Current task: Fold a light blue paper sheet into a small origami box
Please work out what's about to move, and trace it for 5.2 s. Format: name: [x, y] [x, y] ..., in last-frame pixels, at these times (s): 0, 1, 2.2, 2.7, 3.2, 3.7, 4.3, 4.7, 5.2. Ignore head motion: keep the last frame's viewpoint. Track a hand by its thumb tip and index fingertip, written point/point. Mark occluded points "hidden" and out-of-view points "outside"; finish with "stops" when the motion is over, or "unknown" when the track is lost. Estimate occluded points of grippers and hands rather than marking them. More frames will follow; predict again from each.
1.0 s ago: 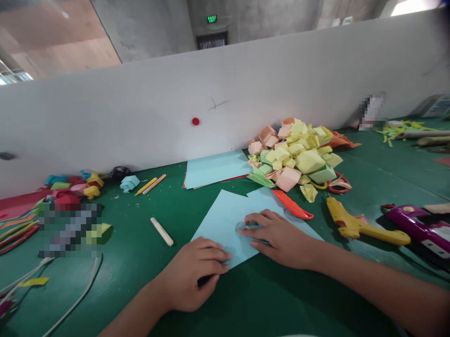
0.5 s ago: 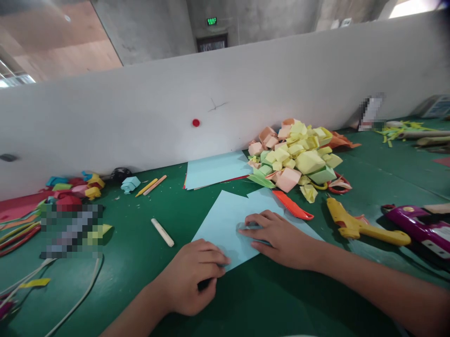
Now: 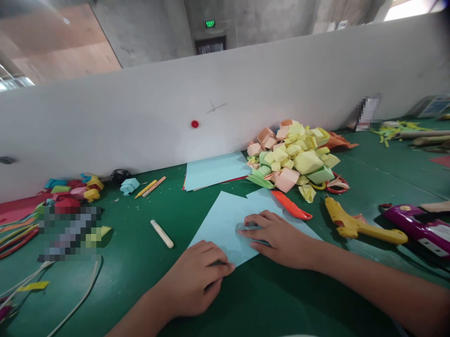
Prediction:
right hand: [252, 245]/[238, 235] [253, 245]/[238, 236] [264, 269]/[246, 264] [270, 264]/[255, 264] [275, 261]/[263, 261] [277, 254]/[271, 258] [281, 249]/[278, 254] [283, 248]/[283, 256] [283, 247]/[280, 254]

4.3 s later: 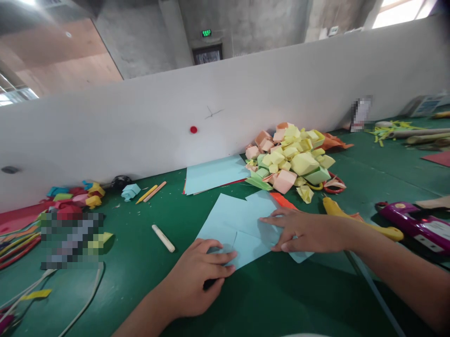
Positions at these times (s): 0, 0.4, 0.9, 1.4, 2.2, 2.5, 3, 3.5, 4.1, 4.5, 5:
pink origami box: [284, 182] [284, 182] [284, 182] [284, 182] [287, 185] [304, 171] [302, 88] [233, 158] stops
small peach folded paper piece: [271, 179] [271, 179] [271, 179] [271, 179] [271, 179] [281, 184] [271, 107] hidden hidden hidden hidden
left hand: [222, 276]/[238, 274] [223, 275]/[239, 275] [223, 276]/[238, 275] [220, 276]/[236, 276] [213, 273]/[230, 275] [213, 274]/[230, 275] [213, 274]/[231, 275] [215, 271]/[231, 273] stops
right hand: [281, 249]/[278, 255] [282, 248]/[283, 257] [282, 247]/[280, 255] [281, 245]/[274, 251] [291, 181]/[297, 166] [305, 163]/[309, 151] [298, 97]/[311, 76] [276, 177]/[271, 167] [271, 182]/[267, 174] [275, 170]/[270, 162] [270, 163]/[268, 159]

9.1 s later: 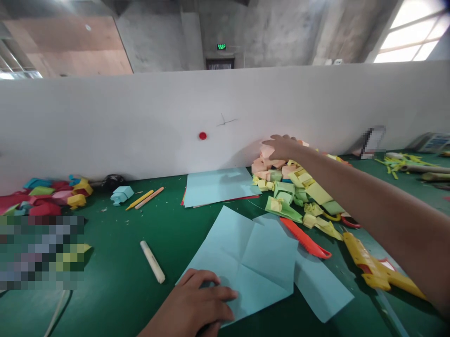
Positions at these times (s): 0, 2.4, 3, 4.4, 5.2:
pink origami box: [266, 151] [271, 160] stops
left hand: [211, 318]/[234, 323] [215, 307]/[232, 316] [214, 311]/[236, 319] [284, 277]/[268, 307] [268, 262]/[252, 284]
right hand: [269, 159]/[262, 143] [321, 144]/[304, 139] [370, 185]/[384, 162] [306, 272]/[303, 242] [273, 252]/[273, 243]

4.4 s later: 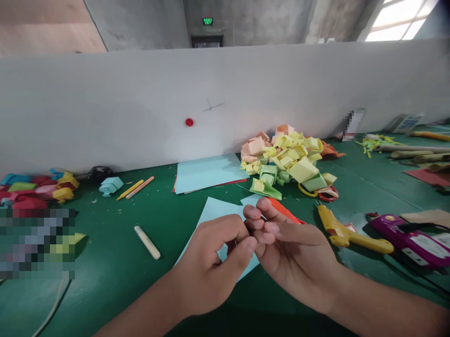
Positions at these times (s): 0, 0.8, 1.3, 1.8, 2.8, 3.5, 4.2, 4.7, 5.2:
left hand: [253, 237]/[240, 261] [246, 231]/[233, 250] [238, 235]/[238, 254] [247, 248]/[233, 265] [240, 259]/[209, 264] [241, 230]/[234, 252] [246, 233]/[226, 252] [244, 230]/[236, 255] [238, 252]/[248, 255]
right hand: [268, 229]/[268, 208] [249, 222]/[251, 215] [241, 228]/[246, 224] [242, 243]/[248, 240] [239, 243]/[249, 235] [244, 225]/[251, 217] [245, 228]/[253, 222] [248, 225]/[257, 217] [288, 194]/[299, 183]

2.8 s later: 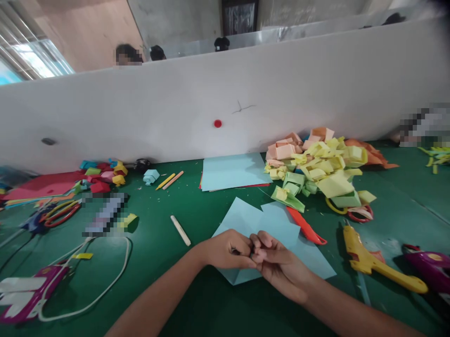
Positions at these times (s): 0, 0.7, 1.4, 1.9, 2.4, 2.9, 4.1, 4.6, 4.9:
left hand: [260, 268]/[233, 263] [262, 242]/[254, 257] [267, 246]/[248, 257] [265, 244]/[255, 261] [257, 258]/[266, 263] [277, 273]/[280, 280] [277, 234]/[278, 242] [276, 237]/[288, 238] [282, 240]/[290, 242]
right hand: [260, 254]/[269, 247] [265, 237]/[272, 229] [266, 242]/[274, 236] [269, 240]/[277, 233] [313, 230]/[327, 218] [315, 229]/[323, 216] [284, 227]/[288, 227] [289, 231]/[294, 229] [289, 231]/[293, 229]

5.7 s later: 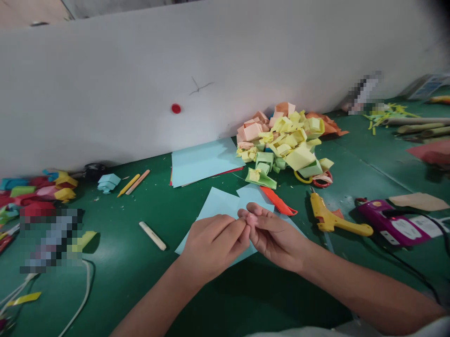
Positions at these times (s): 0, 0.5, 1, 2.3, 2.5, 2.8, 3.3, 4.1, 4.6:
light blue paper sheet with creases: [222, 227] [222, 227] [221, 230] [227, 223] [228, 224] [227, 225] [227, 225] [229, 222] [229, 219]
left hand: [246, 226]/[244, 234] [225, 211]/[229, 215] [254, 258]/[260, 246] [202, 244]/[210, 249] [208, 245]/[215, 243] [208, 240]/[215, 240] [209, 239]/[216, 237] [209, 238]/[217, 233] [218, 259]/[230, 238]
right hand: [250, 216]/[256, 213] [258, 216]/[267, 209] [264, 212]/[274, 207] [244, 280]/[234, 272] [253, 298]/[232, 273] [248, 282]/[238, 275] [247, 276]/[248, 277] [238, 240]/[239, 245] [237, 230]/[235, 234]

